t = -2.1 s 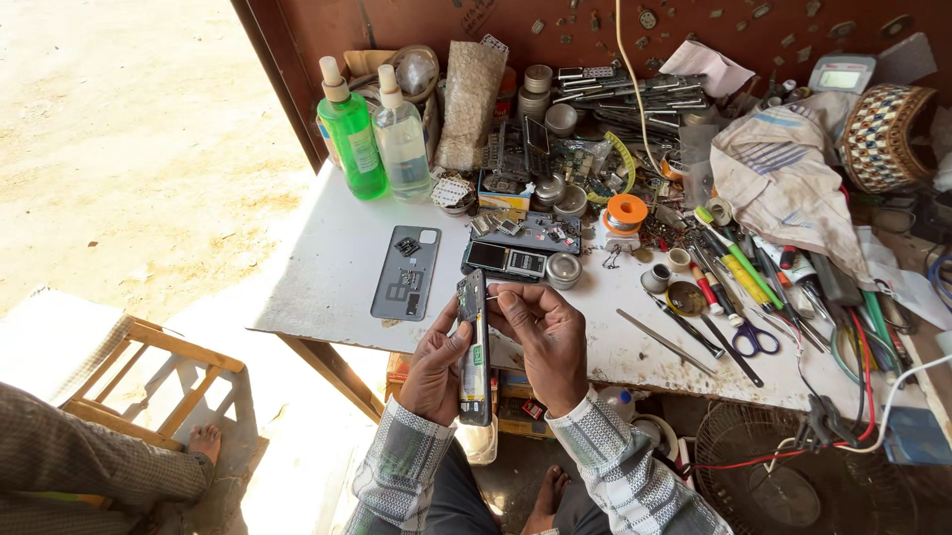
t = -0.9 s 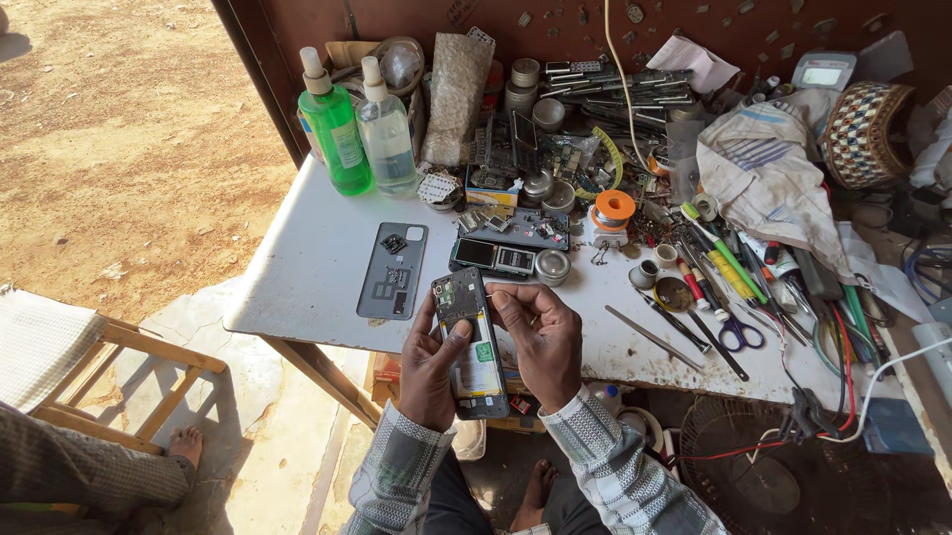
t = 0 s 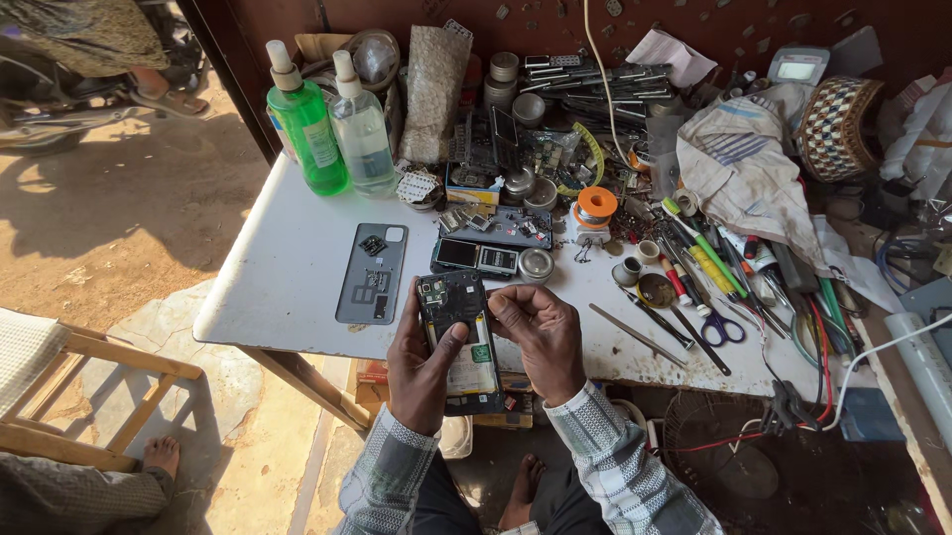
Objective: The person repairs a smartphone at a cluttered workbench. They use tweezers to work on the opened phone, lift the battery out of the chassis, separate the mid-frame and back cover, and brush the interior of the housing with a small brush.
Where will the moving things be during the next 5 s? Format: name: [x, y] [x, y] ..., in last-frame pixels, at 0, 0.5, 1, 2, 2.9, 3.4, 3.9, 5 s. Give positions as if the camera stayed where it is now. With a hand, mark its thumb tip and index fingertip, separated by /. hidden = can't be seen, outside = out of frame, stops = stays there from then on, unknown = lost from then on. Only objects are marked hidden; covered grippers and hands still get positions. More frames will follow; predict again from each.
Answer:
opened smartphone chassis: [460, 342] [458, 343] [447, 334] [315, 316] [442, 303] [488, 314] [476, 298] [470, 300]
black phone mid-frame: [458, 336] [457, 338] [446, 328] [314, 310] [438, 298] [485, 310] hidden hidden
white and yellow phone battery: [469, 366] [467, 366] [456, 357] [329, 336] [451, 324] [510, 335] hidden hidden
small metal SIM ejector pin: [489, 303] [561, 293] hidden hidden hidden hidden hidden [538, 312]
left hand: [462, 328]/[420, 277] [458, 330]/[417, 283] [449, 320]/[407, 271] [321, 289]/[269, 246] [430, 292]/[406, 257] [463, 307]/[478, 265] [461, 275]/[450, 241] [468, 280]/[440, 232]
right hand: [500, 301]/[493, 298] [563, 297]/[571, 289] [506, 292]/[517, 251] [364, 262]/[380, 219] [481, 370]/[507, 309] [544, 348]/[539, 312] [544, 363]/[554, 323] [529, 364]/[538, 314]

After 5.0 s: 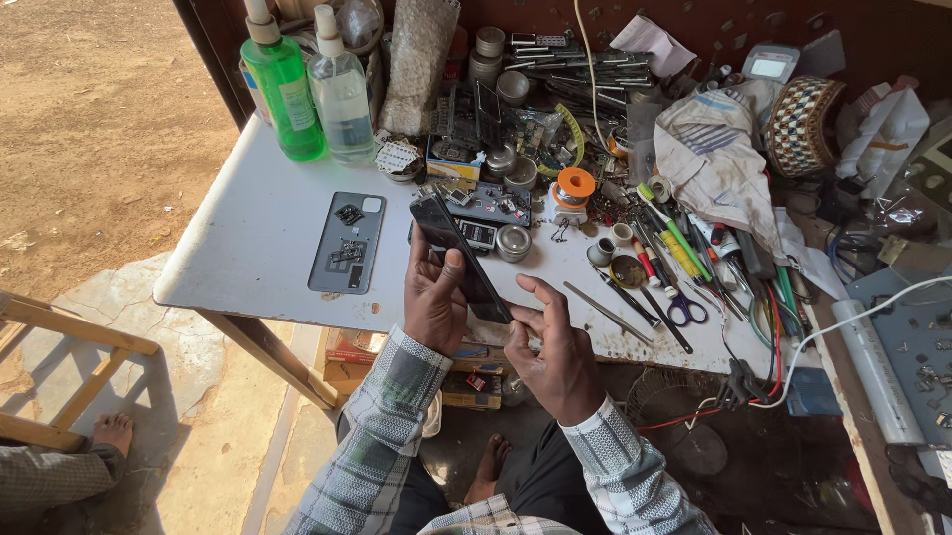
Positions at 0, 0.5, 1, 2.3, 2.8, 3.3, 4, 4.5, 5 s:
opened smartphone chassis: [460, 259] [466, 255] [472, 252] [489, 256] [489, 261] [501, 269] [526, 292] stops
left hand: [461, 235]/[430, 187] [489, 247]/[428, 178] [497, 254]/[435, 179] [511, 269]/[461, 175] [504, 277]/[473, 177] [505, 294]/[496, 199] [522, 303]/[553, 235] [527, 308]/[562, 239] [531, 311]/[544, 223]
right hand: [516, 328]/[529, 276] [509, 322]/[509, 297] [510, 302]/[509, 282] [534, 262]/[535, 240] [540, 273]/[536, 253] [548, 292]/[547, 275] [570, 311]/[561, 282] [572, 310]/[569, 293] [574, 311]/[557, 274]

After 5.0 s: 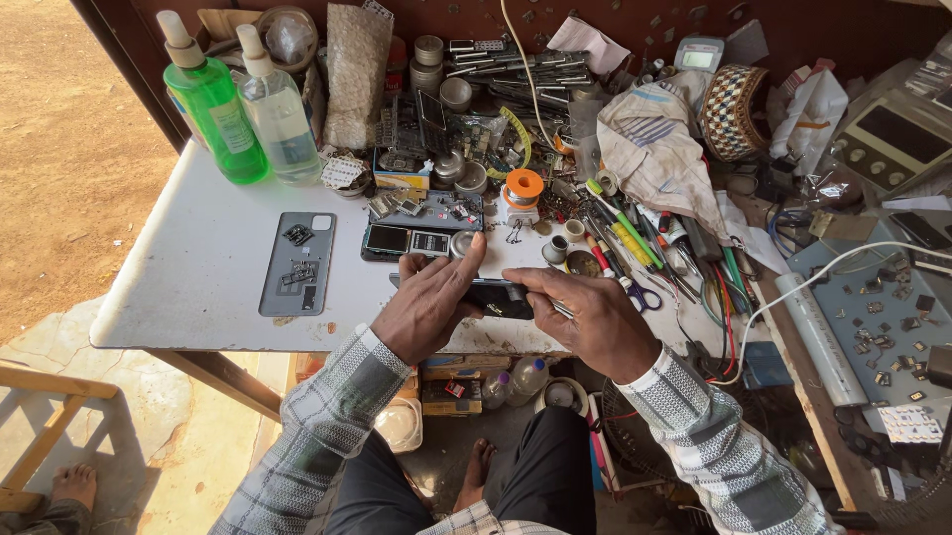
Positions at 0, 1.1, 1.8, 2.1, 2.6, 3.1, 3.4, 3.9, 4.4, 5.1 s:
opened smartphone chassis: [483, 296] [505, 312] [499, 318] [492, 313] [471, 246] [484, 251] [495, 253] [494, 274] [480, 245] [455, 246]
black phone mid-frame: hidden hidden hidden hidden hidden hidden hidden [495, 268] [478, 239] [452, 241]
white and yellow phone battery: hidden hidden hidden hidden hidden hidden hidden [487, 300] [486, 268] [468, 266]
left hand: [490, 310]/[491, 217] [476, 310]/[534, 264] [470, 310]/[524, 258] [475, 314]/[500, 247] [482, 269]/[407, 199] [497, 264]/[468, 254] [506, 296]/[491, 253] [500, 262]/[495, 206] [491, 231]/[477, 189] [471, 251]/[412, 207]
right hand: [533, 304]/[512, 269] [538, 328]/[527, 294] [526, 321]/[542, 322] [504, 317]/[524, 314] [502, 277]/[553, 210] [460, 268]/[508, 195] [481, 254]/[532, 172] [506, 234]/[510, 141] [492, 259]/[519, 218] [487, 269]/[501, 270]

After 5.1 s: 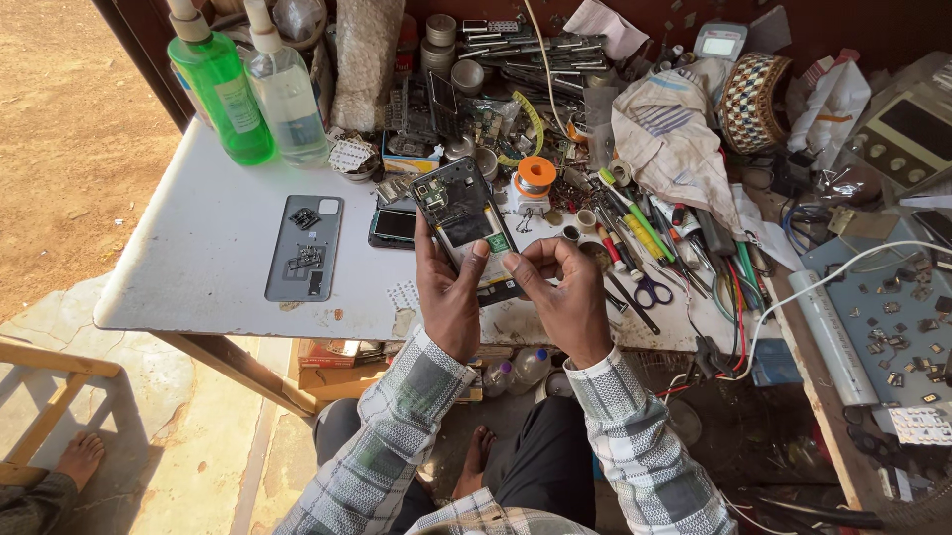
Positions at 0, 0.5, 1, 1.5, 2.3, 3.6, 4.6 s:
opened smartphone chassis: [469, 232] [458, 227] [453, 230] [449, 230] [432, 233] [424, 243] [433, 254]
black phone mid-frame: [466, 226] [454, 222] [450, 226] [446, 226] [429, 231] [417, 239] [215, 223]
white and yellow phone battery: [482, 253] [473, 248] [469, 251] [465, 250] [455, 249] [443, 257] [439, 261]
left hand: [486, 237]/[425, 190] [472, 230]/[405, 185] [466, 230]/[407, 194] [463, 228]/[399, 195] [442, 231]/[377, 213] [359, 260]/[387, 210] [333, 247]/[386, 199]
right hand: [502, 256]/[515, 258] [494, 259]/[506, 251] [492, 264]/[509, 266] [493, 247]/[504, 258] [496, 233]/[489, 254] [453, 310]/[497, 234] [268, 278]/[295, 185]

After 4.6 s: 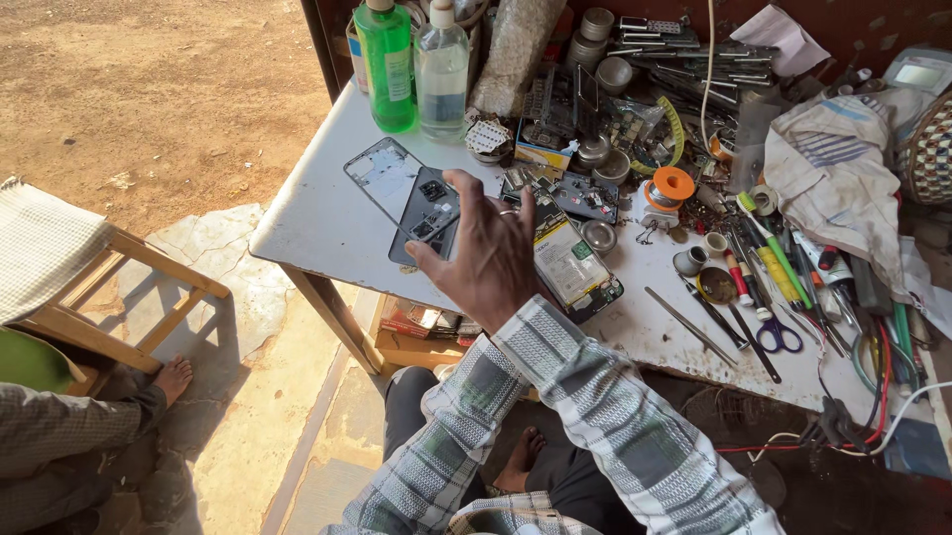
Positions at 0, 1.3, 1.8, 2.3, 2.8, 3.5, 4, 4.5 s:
opened smartphone chassis: [565, 256] [572, 251] [599, 278] [604, 281] [603, 279] [606, 283] [598, 278] [588, 271]
white and yellow phone battery: [570, 263] [576, 264] [599, 291] [604, 294] [602, 292] [605, 297] [599, 292] [589, 286]
left hand: [473, 230]/[527, 191] [495, 234]/[552, 211] [594, 308]/[574, 225] [596, 313]/[589, 225] [597, 313]/[586, 225] [609, 312]/[599, 219] [592, 310]/[581, 223] [583, 307]/[563, 227]
right hand: [408, 247]/[452, 164] [577, 330]/[608, 297] [658, 311]/[669, 287] [637, 277]/[645, 256] [635, 277]/[640, 253] [639, 287]/[647, 259] [682, 284]/[693, 254] [799, 369]/[810, 337]

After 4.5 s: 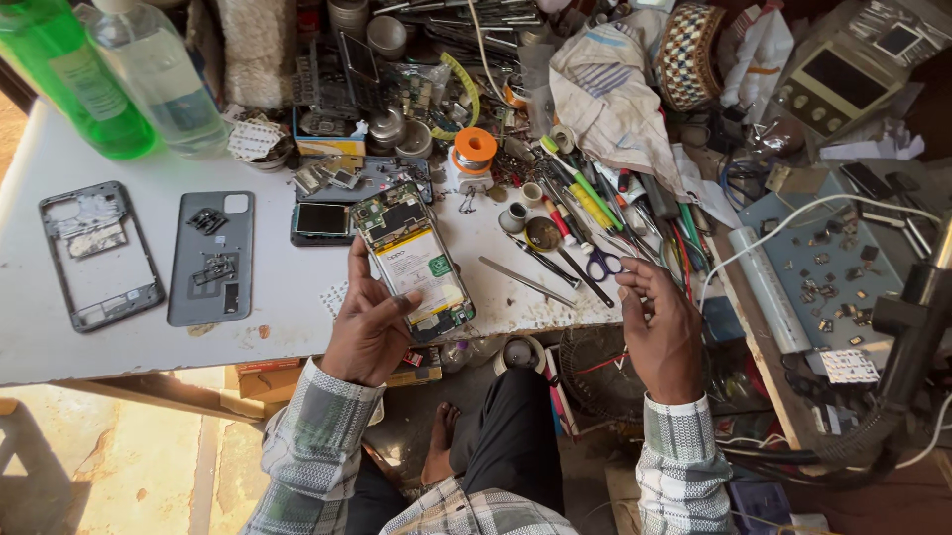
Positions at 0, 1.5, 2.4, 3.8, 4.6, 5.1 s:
opened smartphone chassis: [414, 260] [407, 256] [411, 243] [389, 246] [319, 235] [361, 237]
white and yellow phone battery: [419, 275] [415, 273] [419, 258] [451, 241] [449, 295] [460, 296]
flat black pry blade: [585, 276] [602, 264] [512, 264] [518, 238] [520, 251] [589, 262]
left hand: [419, 301]/[374, 219] [393, 271]/[374, 221] [408, 253]/[382, 203] [357, 241]/[351, 199] [253, 248]/[271, 201] [272, 240]/[324, 200]
right hand: [625, 291]/[626, 260] [616, 297]/[620, 271] [469, 261]/[471, 240] [475, 246]/[481, 233] [467, 280]/[476, 267] [589, 275]/[581, 254]

